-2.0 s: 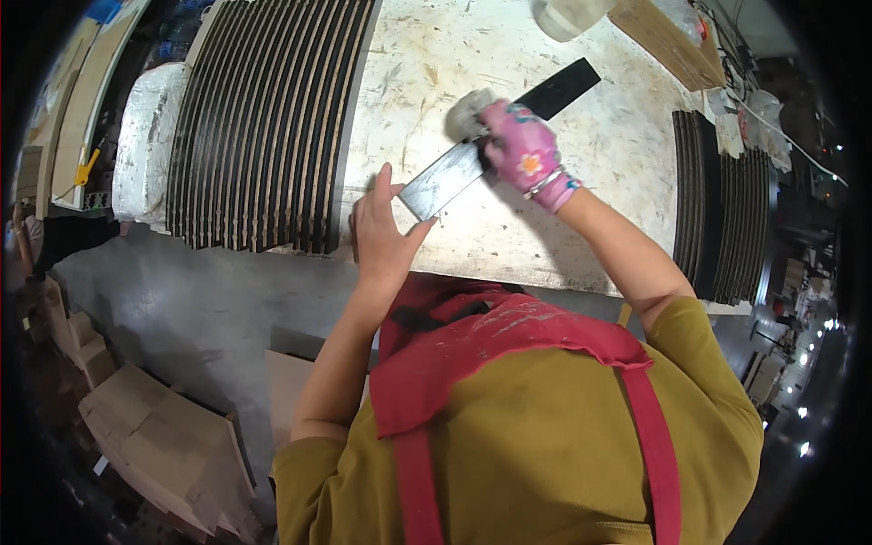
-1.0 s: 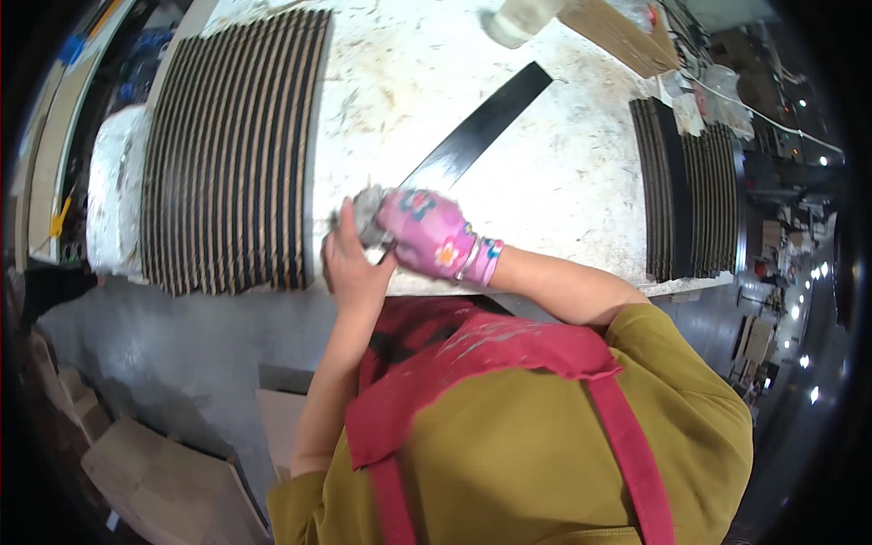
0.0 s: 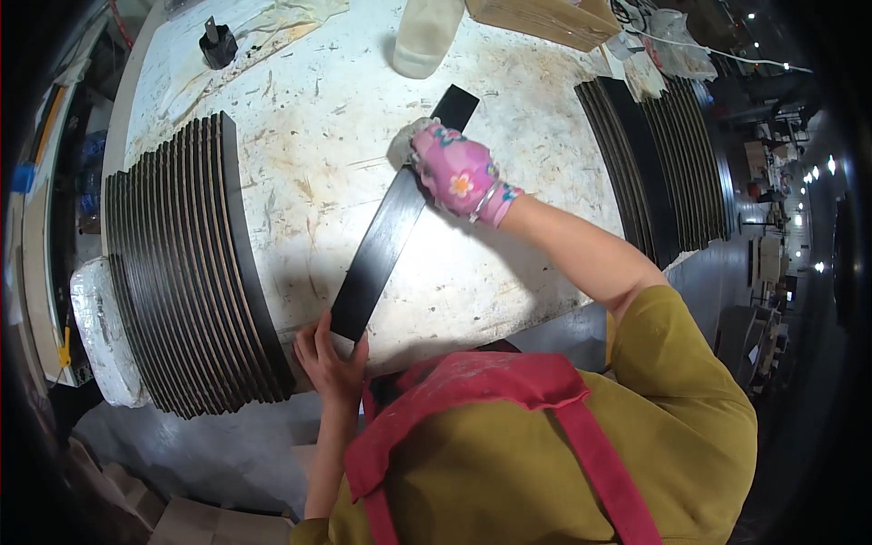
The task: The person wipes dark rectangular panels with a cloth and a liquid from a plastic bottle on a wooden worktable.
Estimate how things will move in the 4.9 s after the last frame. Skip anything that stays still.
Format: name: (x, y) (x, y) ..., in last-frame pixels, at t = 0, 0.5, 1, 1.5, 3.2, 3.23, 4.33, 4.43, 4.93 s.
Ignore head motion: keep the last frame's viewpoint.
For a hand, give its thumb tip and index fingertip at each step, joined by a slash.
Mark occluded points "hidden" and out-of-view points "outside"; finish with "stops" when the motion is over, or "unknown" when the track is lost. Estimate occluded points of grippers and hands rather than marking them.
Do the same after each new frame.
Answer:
dark rectangular panel: (398, 214) (403, 207) (403, 209) (404, 200) (405, 210) (405, 212) (423, 196) stops
stained gray cloth: (411, 146) (442, 90) (443, 97) (470, 76) (368, 222) (364, 225) (524, 134) (516, 154) (515, 181)
clear plastic bottle with white cap: (428, 29) (428, 29) (428, 29) (428, 29) (428, 29) (428, 29) (428, 29) (428, 29) (470, 116)
left hand: (358, 337)/(327, 311) (360, 339)/(327, 310) (362, 342)/(328, 316) (359, 340)/(323, 314) (361, 337)/(330, 308) (363, 336)/(331, 308) (367, 256)/(326, 198) (384, 140)/(335, 76) (426, 118)/(468, 72)
right hand: (430, 152)/(421, 137) (449, 116)/(439, 100) (456, 106)/(454, 98) (471, 93)/(467, 86) (418, 171)/(404, 164) (413, 185)/(398, 177) (551, 108)/(527, 102) (546, 131)/(519, 120) (542, 166)/(528, 150)

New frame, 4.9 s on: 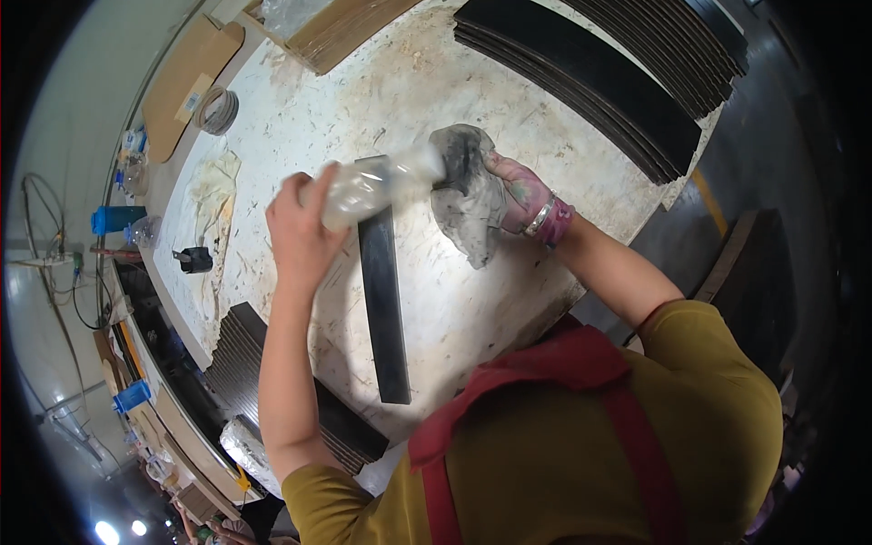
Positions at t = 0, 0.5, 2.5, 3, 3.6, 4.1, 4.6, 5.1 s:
dark rectangular panel: (380, 279) (380, 279) (404, 273) (407, 271) (405, 273) (401, 272) (391, 289) (381, 308)
stained gray cloth: (465, 191) (460, 217) (337, 186) (350, 241) (343, 177) (365, 163) (361, 280) (446, 273)
clear plastic bottle with white cap: (368, 188) (339, 221) (257, 184) stops
left hand: (340, 220)/(329, 165) (300, 241)/(331, 192) (418, 389)/(381, 381) (423, 391)/(382, 382) (422, 389)/(381, 380) (417, 387)/(379, 379) (417, 380)/(361, 382) (386, 399)/(394, 374)
right hand: (481, 154)/(456, 152) (477, 174)/(452, 164) (358, 204)/(345, 206) (364, 222)/(355, 221) (367, 180)/(359, 180) (386, 172)/(370, 170) (381, 291)/(370, 292) (413, 262)/(407, 239)

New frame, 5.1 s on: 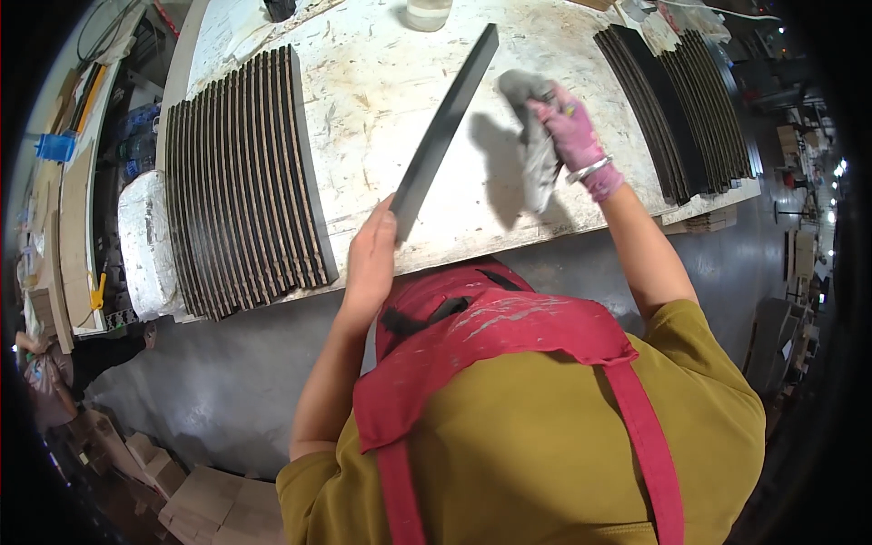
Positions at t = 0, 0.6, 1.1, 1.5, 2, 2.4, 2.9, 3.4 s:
dark rectangular panel: (440, 134) (443, 138) (444, 124) (444, 126) (460, 125) (462, 122) (456, 127) (471, 113)
stained gray cloth: (533, 132) (420, 114) (493, 27) (466, 115) (516, 77) (402, 179) (432, 108) (426, 126)
left hand: (388, 214)/(399, 203) (401, 229)/(392, 211) (390, 240)/(383, 219) (393, 220)/(393, 213) (405, 209)/(376, 183) (420, 228)/(384, 188) (418, 226)/(371, 181) (420, 217)/(394, 190)
right hand: (524, 102)/(520, 92) (450, 123)/(441, 109) (502, 38)/(499, 40) (460, 114)/(456, 102) (508, 46)/(511, 42) (431, 189)/(420, 174) (448, 131)/(435, 123) (437, 156)/(428, 149)

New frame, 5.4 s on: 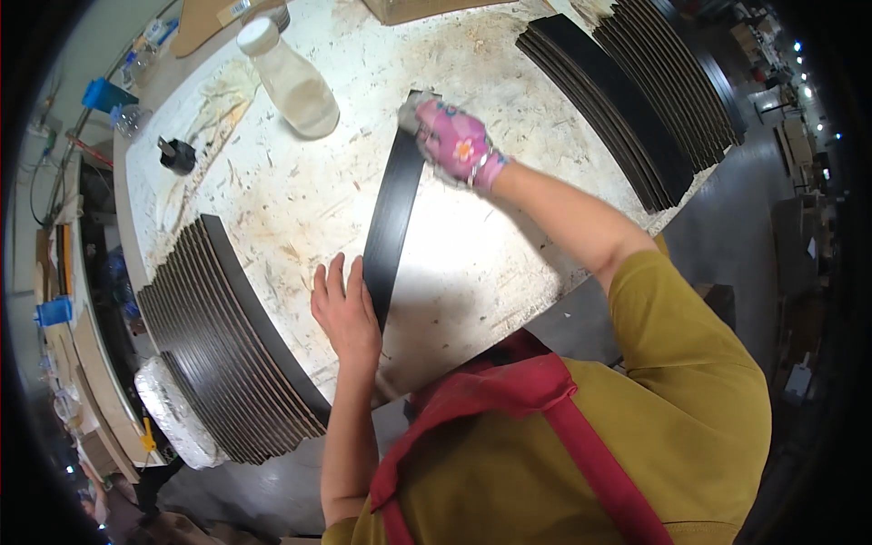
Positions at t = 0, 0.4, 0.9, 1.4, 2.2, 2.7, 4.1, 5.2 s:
stained gray cloth: (420, 120) (481, 128) (458, 196) (415, 242) (511, 155) (526, 163) (478, 185) (484, 220)
clear plastic bottle with white cap: (293, 83) (293, 83) (293, 83) (293, 83) (293, 83) (293, 83) (293, 83) (395, 192)
left hand: (355, 291)/(353, 263) (363, 273)/(347, 243) (367, 218)/(352, 205) (362, 236)/(382, 210) (391, 216)/(369, 179) (373, 229)/(356, 210) (286, 152)/(254, 144) (335, 197)/(389, 148)
right hand: (416, 134)/(408, 129) (487, 98)/(466, 102) (475, 155)/(467, 159) (453, 197)/(440, 155) (524, 102)/(519, 114) (589, 79)/(561, 75) (478, 182)/(455, 153) (511, 183)/(486, 173)

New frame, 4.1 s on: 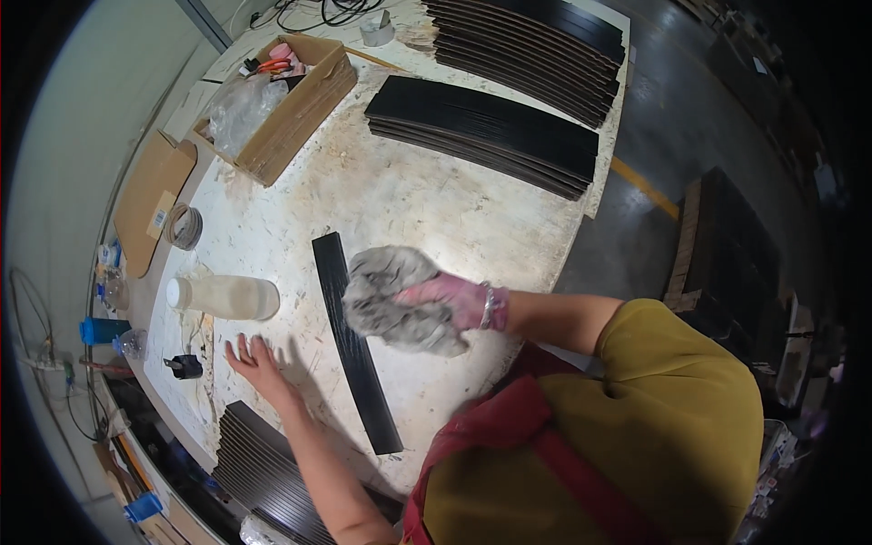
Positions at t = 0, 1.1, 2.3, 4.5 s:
stained gray cloth: (396, 298) (422, 317) (406, 280) (327, 281)
clear plastic bottle with white cap: (226, 297) (332, 352) (248, 299) (231, 313)
left hand: (255, 338)/(232, 339) (297, 371)/(307, 324) (270, 297)/(232, 284) (415, 440)/(379, 437)
right hand: (393, 299)/(366, 282) (425, 276)/(401, 279) (417, 241)/(392, 251) (338, 303)/(318, 291)

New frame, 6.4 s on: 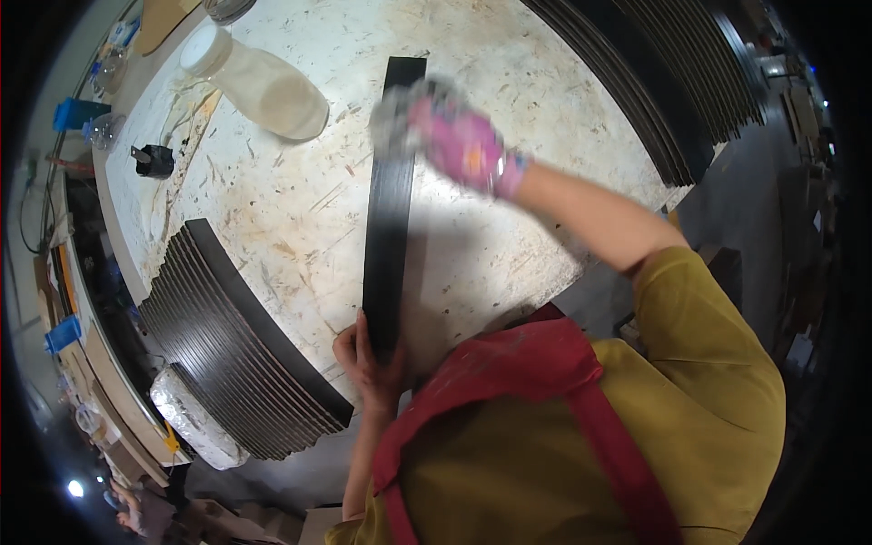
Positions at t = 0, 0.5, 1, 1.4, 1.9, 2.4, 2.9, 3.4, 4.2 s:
dark rectangular panel: (388, 204) (381, 200) (371, 203) (381, 199) (384, 195) (392, 195) (384, 207) (390, 221) (377, 240)
stained gray cloth: (406, 119) (401, 112) (372, 110) (378, 219) (362, 228) (397, 78) (362, 163) (384, 112) (411, 172)
left hand: (396, 343)/(359, 313) (390, 341)/(354, 314) (389, 343)/(351, 317) (392, 339)/(352, 314) (392, 336)/(356, 311) (393, 330)/(357, 307) (395, 334)/(335, 319) (403, 329)/(336, 322) (361, 346)/(396, 320)
right hand: (412, 144)/(393, 124) (394, 158)/(388, 145) (377, 133)/(377, 126) (383, 146)/(373, 136) (372, 234)/(357, 226) (409, 86)/(396, 70) (385, 179)/(379, 162) (406, 123)/(392, 115) (428, 188)/(397, 167)

